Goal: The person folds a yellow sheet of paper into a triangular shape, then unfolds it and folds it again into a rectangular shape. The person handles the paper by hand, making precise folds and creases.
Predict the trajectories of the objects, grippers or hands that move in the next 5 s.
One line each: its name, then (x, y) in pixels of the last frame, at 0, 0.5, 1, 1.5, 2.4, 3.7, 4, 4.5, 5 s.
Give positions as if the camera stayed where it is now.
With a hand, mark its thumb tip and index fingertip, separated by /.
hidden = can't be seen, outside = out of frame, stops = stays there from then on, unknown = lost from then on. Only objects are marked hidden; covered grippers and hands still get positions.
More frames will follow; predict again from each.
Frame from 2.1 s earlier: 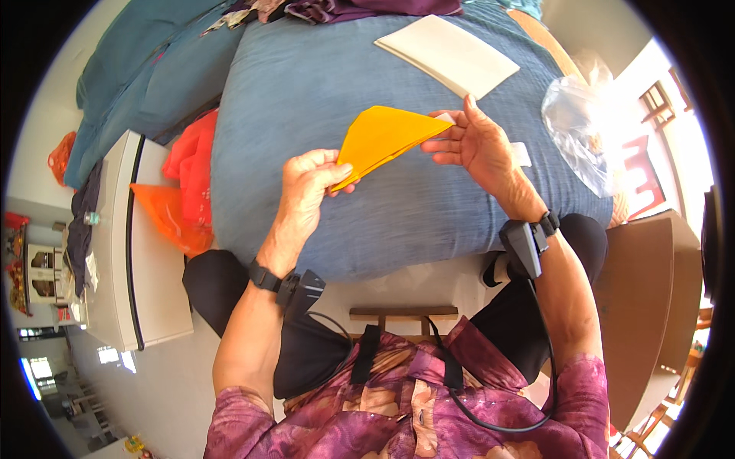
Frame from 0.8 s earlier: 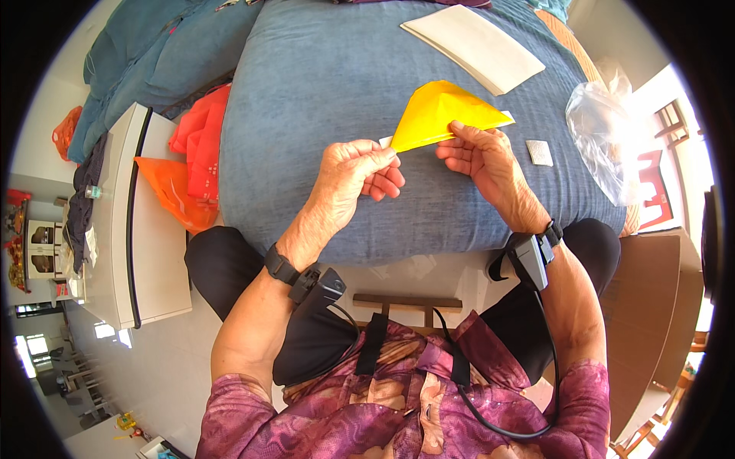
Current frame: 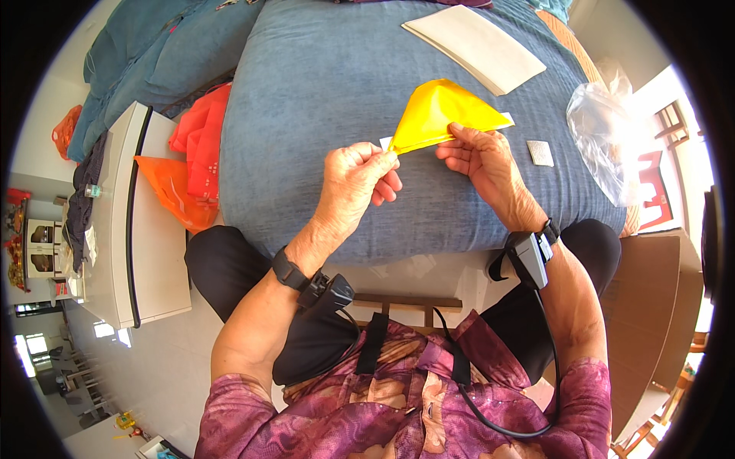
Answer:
left hand: (393, 154)/(397, 168) (383, 148)/(393, 163) (379, 143)/(397, 157) (388, 147)/(401, 167) (384, 160)/(389, 175) stops
right hand: (455, 124)/(444, 130) (457, 124)/(446, 126) (455, 124)/(444, 128) (452, 126)/(440, 130) (466, 111)/(454, 115) (493, 106)/(484, 96) (495, 104)/(481, 96) (502, 103)/(482, 104) (503, 102)/(483, 107)

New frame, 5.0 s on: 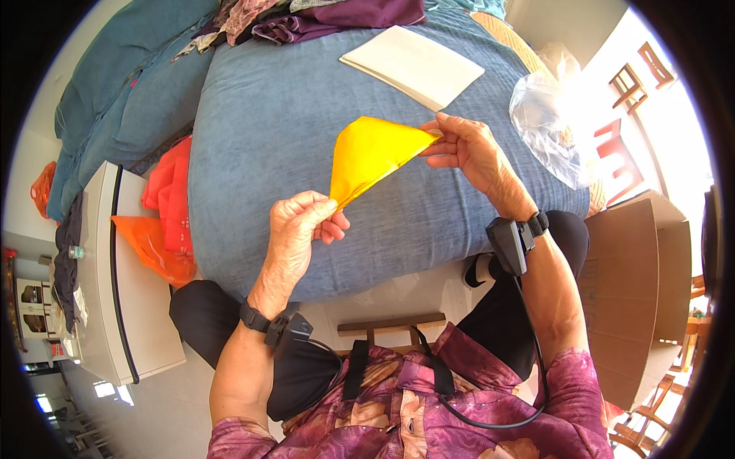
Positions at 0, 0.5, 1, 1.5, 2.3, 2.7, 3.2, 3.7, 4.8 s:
folded shiny yellow-gold paper: (372, 150) (373, 152) (373, 150) (372, 143) (381, 140) (383, 139) stops
right hand: (439, 118)/(421, 127) (435, 130)/(422, 130) (435, 128)/(424, 125) (433, 120)/(421, 115) (436, 120)/(423, 105) (436, 120)/(426, 104) (443, 112)/(430, 100) (439, 117)/(429, 99) (400, 148)/(390, 164)

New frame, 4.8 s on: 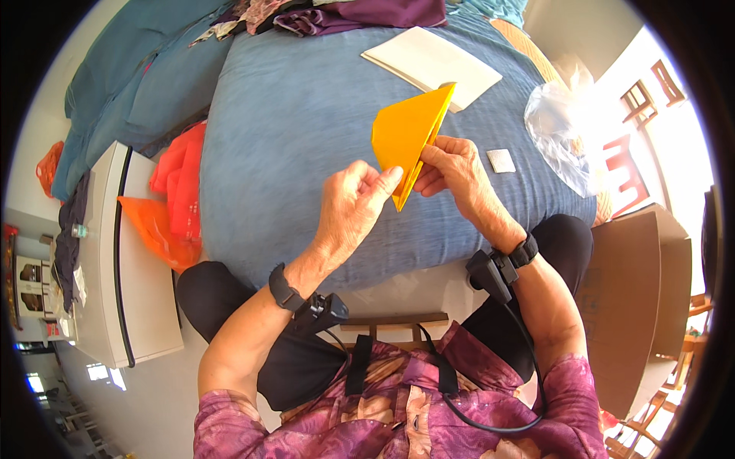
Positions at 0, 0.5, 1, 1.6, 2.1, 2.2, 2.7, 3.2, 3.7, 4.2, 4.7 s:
folded shiny yellow-gold paper: (408, 134) (377, 135) (385, 155) (387, 158) (376, 171) (373, 173) (376, 178) (375, 182) (366, 171) (361, 168) (382, 145)
left hand: (397, 172)/(381, 191) (376, 171)/(359, 172) (359, 163)/(358, 174) (363, 164)/(365, 175) (357, 156)/(349, 167) (355, 156)/(348, 166) (356, 161)/(353, 170) (350, 162)/(352, 175) (340, 156)/(343, 171) (334, 152)/(338, 167) (366, 168)/(361, 180)
right hand: (419, 144)/(408, 160) (382, 152)/(384, 174) (396, 154)/(398, 176) (402, 159)/(404, 181) (388, 177)/(397, 195) (386, 178)/(396, 196) (396, 164)/(408, 171) (401, 157)/(403, 177) (388, 171)/(397, 191) (382, 192)/(390, 212) (400, 173)/(402, 193)

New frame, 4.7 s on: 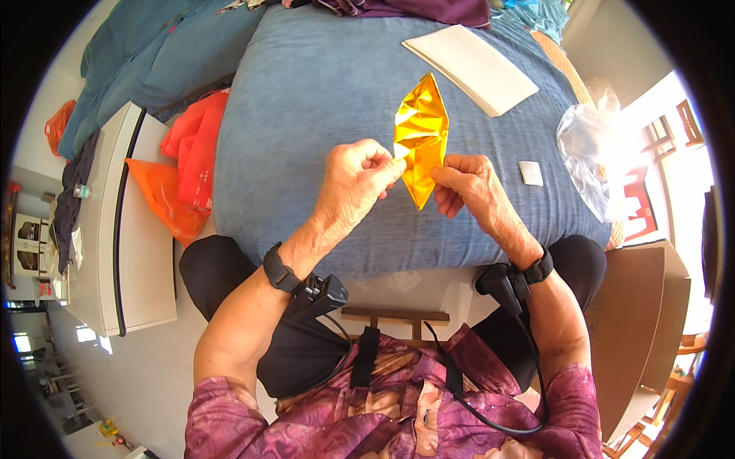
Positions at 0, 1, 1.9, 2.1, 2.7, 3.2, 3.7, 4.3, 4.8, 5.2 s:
folded shiny yellow-gold paper: (421, 138) (416, 133) (416, 135) (415, 136) (431, 124) (424, 130) (408, 130) stops
left hand: (403, 159)/(396, 170) (394, 165)/(394, 177) (394, 168)/(394, 180) (396, 168)/(395, 180) (373, 127)/(379, 145) (378, 130)/(388, 143) (374, 131)/(380, 142) (378, 138)/(382, 147) stops
right hand: (436, 169)/(434, 190) (439, 162)/(437, 184) (439, 166)/(435, 185) (438, 164)/(435, 183) (455, 154)/(445, 167) (455, 157)/(440, 171) (451, 148)/(440, 162) (437, 170)/(440, 171) (444, 162)/(449, 166) (445, 160)/(454, 166)

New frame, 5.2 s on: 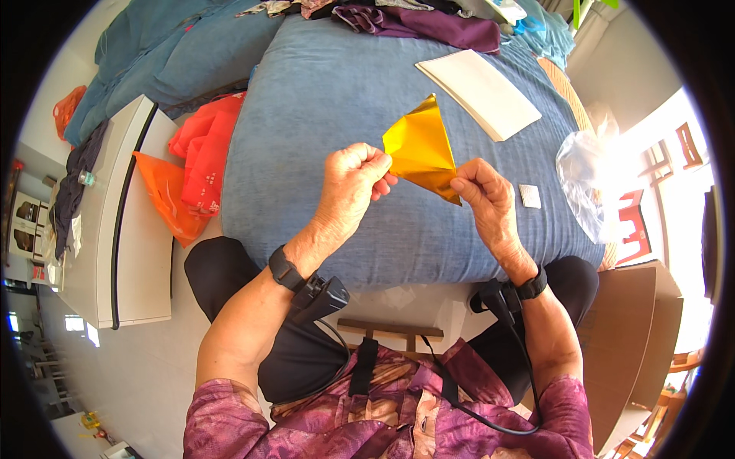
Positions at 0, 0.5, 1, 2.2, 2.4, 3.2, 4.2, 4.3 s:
folded shiny yellow-gold paper: (421, 149) (424, 149) (416, 153) (444, 182) (445, 181) (454, 156) (421, 152) (421, 153)
left hand: (387, 154)/(390, 167) (389, 153)/(393, 165) (379, 142)/(381, 151) (409, 176)/(405, 183) (411, 179)/(406, 184) (404, 158)/(405, 178) (398, 174)/(395, 188) (399, 175)/(396, 189)
right hand: (452, 180)/(459, 186) (452, 181)/(461, 187) (450, 185)/(459, 189) (471, 154)/(466, 162) (473, 156)/(468, 164) (471, 183)/(473, 178) (435, 185)/(433, 201) (434, 186)/(431, 203)

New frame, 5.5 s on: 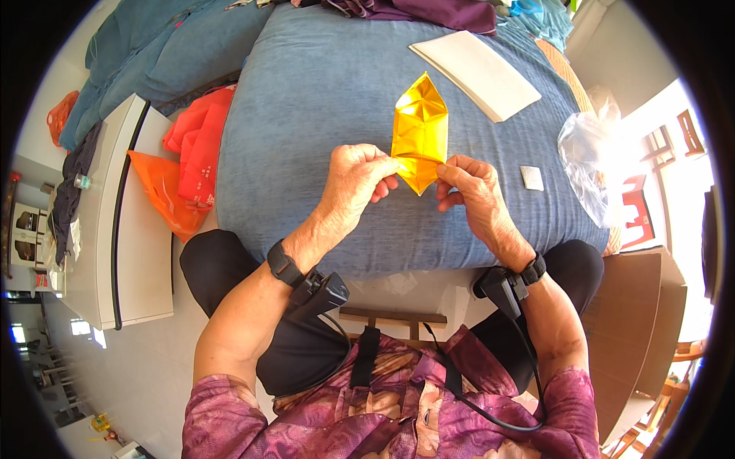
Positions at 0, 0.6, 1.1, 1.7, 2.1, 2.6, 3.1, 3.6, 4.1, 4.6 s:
folded shiny yellow-gold paper: (419, 133) (419, 136) (424, 133) (407, 176) (397, 201) (393, 207) (393, 208) (400, 203) (396, 151) (409, 147)
left hand: (397, 160)/(396, 172) (398, 164)/(398, 175) (389, 143)/(383, 152) (367, 125)/(367, 139) (379, 141)/(377, 159) (383, 148)/(377, 165) (381, 151)/(377, 167) (382, 148)/(380, 163) (352, 115)/(360, 122) (364, 118)/(369, 131)
right hand: (441, 165)/(436, 181) (443, 167)/(439, 183) (453, 166)/(463, 171) (463, 171)/(464, 169) (455, 182)/(449, 178) (449, 188)/(449, 187) (447, 189)/(445, 181) (450, 177)/(450, 166) (431, 181)/(414, 203) (435, 178)/(425, 203)

